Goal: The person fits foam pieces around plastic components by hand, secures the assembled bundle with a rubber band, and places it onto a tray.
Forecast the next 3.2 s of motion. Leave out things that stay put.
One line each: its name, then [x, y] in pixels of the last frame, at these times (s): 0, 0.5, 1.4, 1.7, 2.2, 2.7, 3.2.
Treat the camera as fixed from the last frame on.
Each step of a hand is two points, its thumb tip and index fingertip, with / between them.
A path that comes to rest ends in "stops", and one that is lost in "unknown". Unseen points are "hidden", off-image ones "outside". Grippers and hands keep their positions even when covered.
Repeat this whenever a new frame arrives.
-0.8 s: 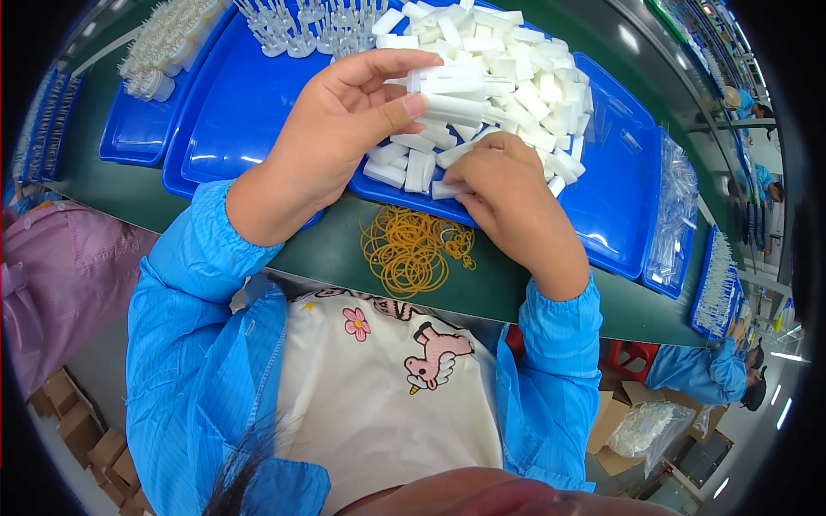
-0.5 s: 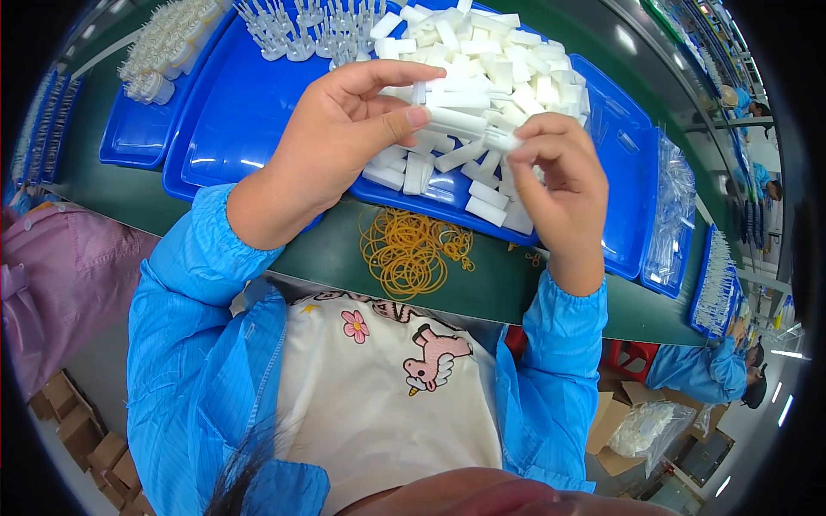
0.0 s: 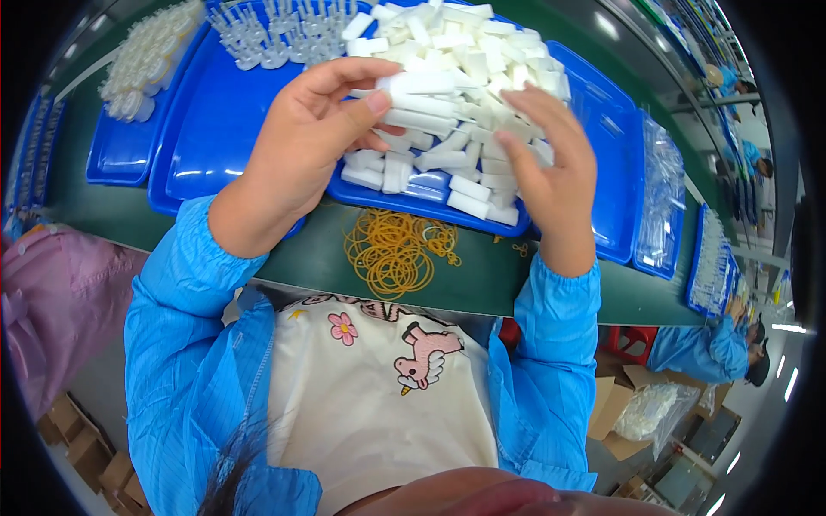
pronged plastic component with white foam pieces: [421, 102] [416, 98] [438, 127] [443, 140] [444, 140] [445, 145] [440, 156]
clear plastic tube: hidden [603, 142] [525, 134] [520, 141] [506, 144] [506, 149] [496, 151]
left hand: [386, 101]/[400, 70] [388, 104]/[396, 70] [406, 141]/[425, 96] [415, 168]/[438, 113] [407, 171]/[437, 113] [410, 172]/[438, 119] [411, 185]/[450, 148]
right hand: [513, 132]/[520, 106] [601, 149]/[604, 126] [533, 146]/[543, 115] [523, 153]/[531, 123] [528, 144]/[519, 133] [536, 143]/[528, 148] [529, 141]/[523, 147]

